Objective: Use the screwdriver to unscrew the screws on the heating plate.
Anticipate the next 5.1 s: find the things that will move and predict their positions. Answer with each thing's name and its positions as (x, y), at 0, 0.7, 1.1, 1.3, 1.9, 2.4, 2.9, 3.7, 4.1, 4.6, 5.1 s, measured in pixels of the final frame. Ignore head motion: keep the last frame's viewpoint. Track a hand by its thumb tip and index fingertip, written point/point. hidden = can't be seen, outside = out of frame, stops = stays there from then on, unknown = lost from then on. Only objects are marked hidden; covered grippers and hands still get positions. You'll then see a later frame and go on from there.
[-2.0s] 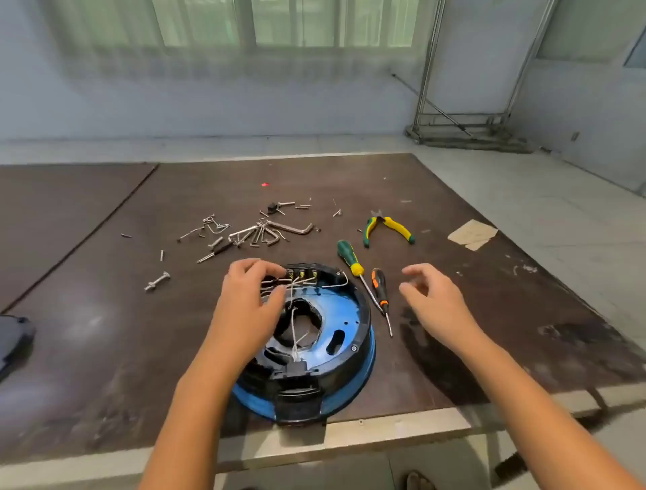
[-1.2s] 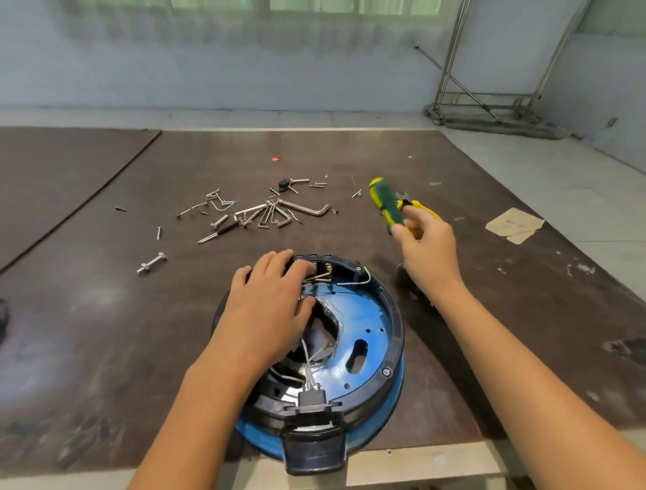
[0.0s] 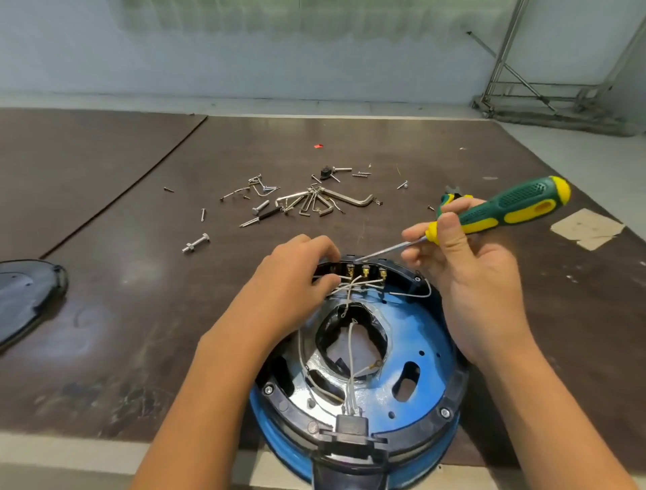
green and yellow screwdriver: (459, 224) (445, 229) (440, 232) (427, 234) (446, 230) (442, 231) (440, 231) (430, 196) (433, 205) (444, 226) (443, 234)
round blue and black cooker base: (355, 364) (356, 360) (357, 364) (356, 363) (356, 363) (356, 363) (357, 362) (363, 360) (365, 369) (366, 391) (366, 399)
left hand: (339, 273)/(341, 260) (341, 272)/(342, 265) (337, 274)/(343, 273) (337, 273)/(342, 272) (333, 274)/(342, 271) (334, 272)/(348, 267) (333, 273)/(348, 263) (334, 273)/(343, 260) (336, 282)/(336, 250) (336, 299)/(331, 269) (334, 303)/(334, 277)
right hand: (445, 215)/(444, 211) (407, 234)/(423, 226) (391, 240)/(416, 226) (380, 245)/(403, 231) (398, 234)/(429, 222) (392, 233)/(422, 227) (384, 243)/(394, 244) (389, 220)/(397, 214) (384, 231)/(401, 226) (392, 246)/(411, 249) (386, 254)/(409, 252)

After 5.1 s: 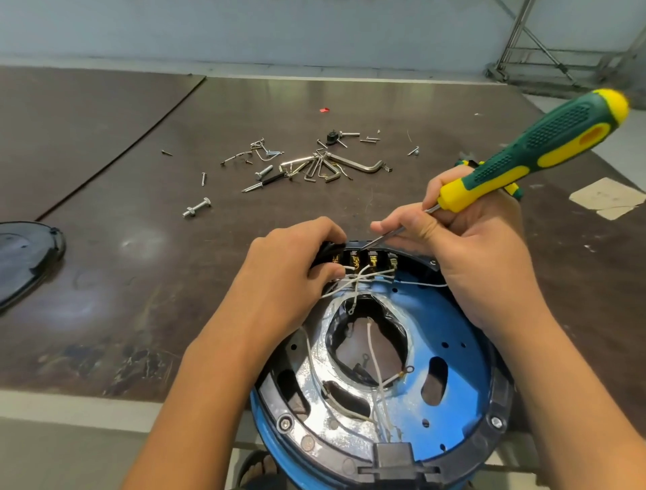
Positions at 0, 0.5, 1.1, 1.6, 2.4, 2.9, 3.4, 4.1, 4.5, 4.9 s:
green and yellow screwdriver: (470, 186) (467, 171) (461, 166) (459, 168) (459, 169) (460, 172) (462, 170) (447, 170) (464, 164) (451, 173)
round blue and black cooker base: (376, 362) (377, 343) stops
left hand: (344, 266)/(344, 238) (352, 257)/(355, 225) (352, 257)/(354, 222) (351, 259)/(353, 228) (351, 258)/(359, 251) (348, 261)/(358, 253) (348, 260)/(358, 252) (347, 260)/(357, 253) (354, 262)/(347, 233) (356, 257)/(348, 254)
right hand: (403, 211)/(430, 208) (406, 197)/(428, 197) (402, 195)/(423, 192) (402, 193)/(421, 191) (403, 194)/(419, 191) (402, 195)/(421, 193) (407, 193)/(428, 189) (399, 200)/(419, 191) (403, 191)/(428, 180) (383, 207)/(411, 195)

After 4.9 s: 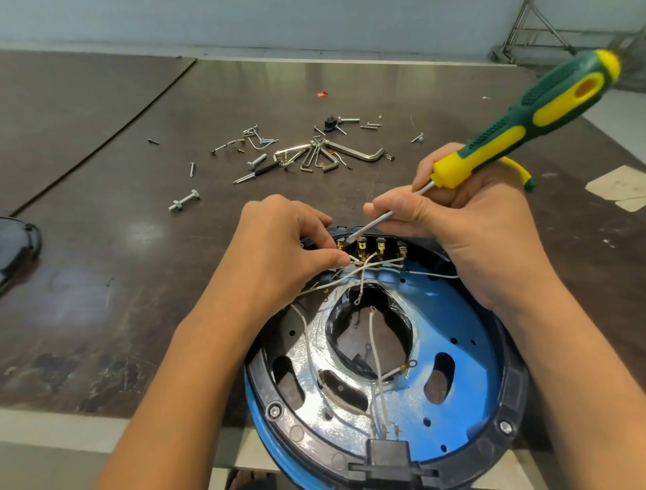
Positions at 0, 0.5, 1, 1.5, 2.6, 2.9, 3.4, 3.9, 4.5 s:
green and yellow screwdriver: (465, 161) (468, 165) (466, 173) (455, 193) (456, 173) (461, 168) (460, 170) (458, 175) (461, 169)
right hand: (386, 200)/(418, 187) (384, 200)/(413, 189) (378, 209)/(404, 201) (365, 221)/(391, 215) (370, 211)/(392, 210) (380, 201)/(398, 203) (374, 203)/(395, 203) (371, 206)/(392, 210) (383, 202)/(399, 205)

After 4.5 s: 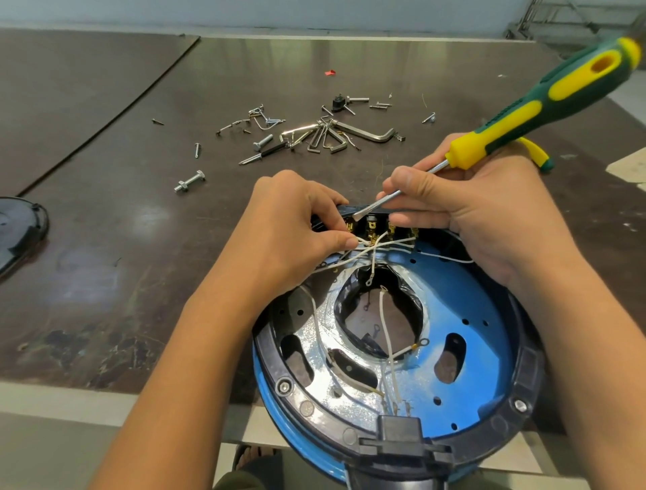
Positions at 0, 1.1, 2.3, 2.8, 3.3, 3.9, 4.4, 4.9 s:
green and yellow screwdriver: (480, 142) (483, 140) (530, 126) (542, 121) (574, 160) (552, 171) (545, 152) (537, 146)
short white wire with two brass connectors: (357, 240) (359, 241) (349, 198) (349, 181) (335, 180) stops
short white wire with ring terminal: (373, 257) (373, 257) (373, 257) hidden hidden (391, 241) stops
left hand: (361, 241)/(354, 237) (362, 241)/(355, 236) (340, 194)/(324, 205) (353, 187)/(353, 193) (398, 222)/(387, 230) (388, 230)/(394, 233) stops
right hand: (395, 178)/(412, 181) (395, 171)/(413, 178) (438, 136)/(450, 150) (443, 132)/(457, 146) (457, 166)/(488, 172) (443, 183)/(471, 188) (447, 172)/(467, 181) (448, 162)/(464, 173)

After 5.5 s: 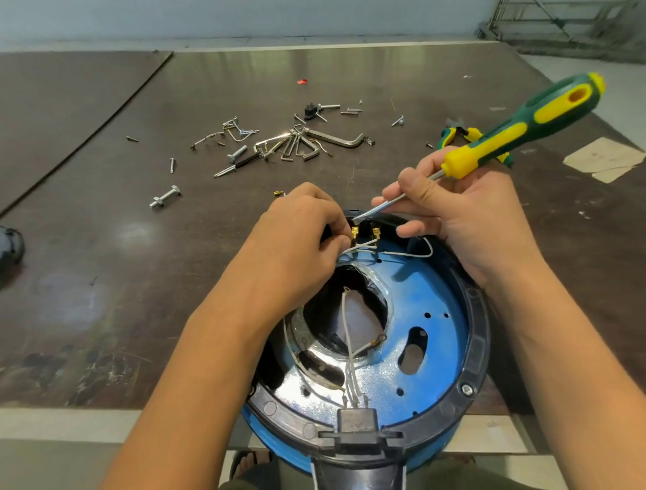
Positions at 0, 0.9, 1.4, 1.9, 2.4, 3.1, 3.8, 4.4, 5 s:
green and yellow screwdriver: (472, 156) (468, 155) (477, 154) (474, 153) (483, 151) (480, 150) (520, 169) (505, 178) (508, 159)
short white wire with ring terminal: (352, 245) (352, 245) (352, 244) (352, 244) (352, 245) (271, 214) hidden hidden hidden
white wire with brass connector: hidden hidden hidden hidden hidden (336, 249) (363, 241) stops
left hand: (348, 235)/(354, 236) (349, 234)/(352, 239) (349, 234)/(352, 239) (349, 235)/(352, 239) (349, 234)/(354, 240) (271, 180)/(262, 146) (371, 238)/(371, 234) (348, 238)/(368, 232) (347, 239)/(372, 232)
right hand: (399, 171)/(415, 179) (396, 171)/(412, 180) (401, 170)/(417, 178) (400, 167)/(413, 179) (412, 161)/(424, 178) (407, 161)/(418, 181) (431, 180)/(452, 181) (411, 192)/(435, 195) (427, 172)/(443, 183)

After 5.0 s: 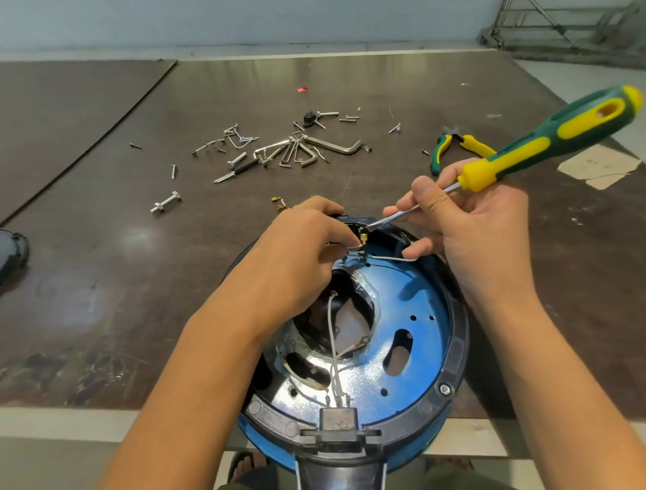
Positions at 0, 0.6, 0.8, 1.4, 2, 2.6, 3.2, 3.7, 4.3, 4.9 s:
green and yellow screwdriver: (492, 169) (490, 169) (492, 176) (491, 172) (498, 175) (492, 198) (486, 224) (484, 229) (485, 200) (479, 231)
white wire with brass connector: (352, 249) (352, 249) (352, 248) (353, 246) (295, 176) (234, 239) stops
left hand: (340, 245)/(364, 239) (337, 246)/(363, 241) (339, 245)/(365, 239) (340, 241)/(360, 238) (281, 177)/(297, 157) (354, 245)/(364, 244) (332, 249)/(349, 240) (330, 250)/(342, 249) (326, 250)/(344, 246) (346, 256)/(358, 241)
right hand: (415, 181)/(430, 192) (419, 177)/(435, 187) (417, 182)/(432, 189) (421, 178)/(435, 192) (430, 175)/(441, 187) (403, 207)/(427, 203) (395, 222)/(403, 228) (395, 229)/(399, 231) (400, 210)/(409, 214) (393, 236)/(393, 237)

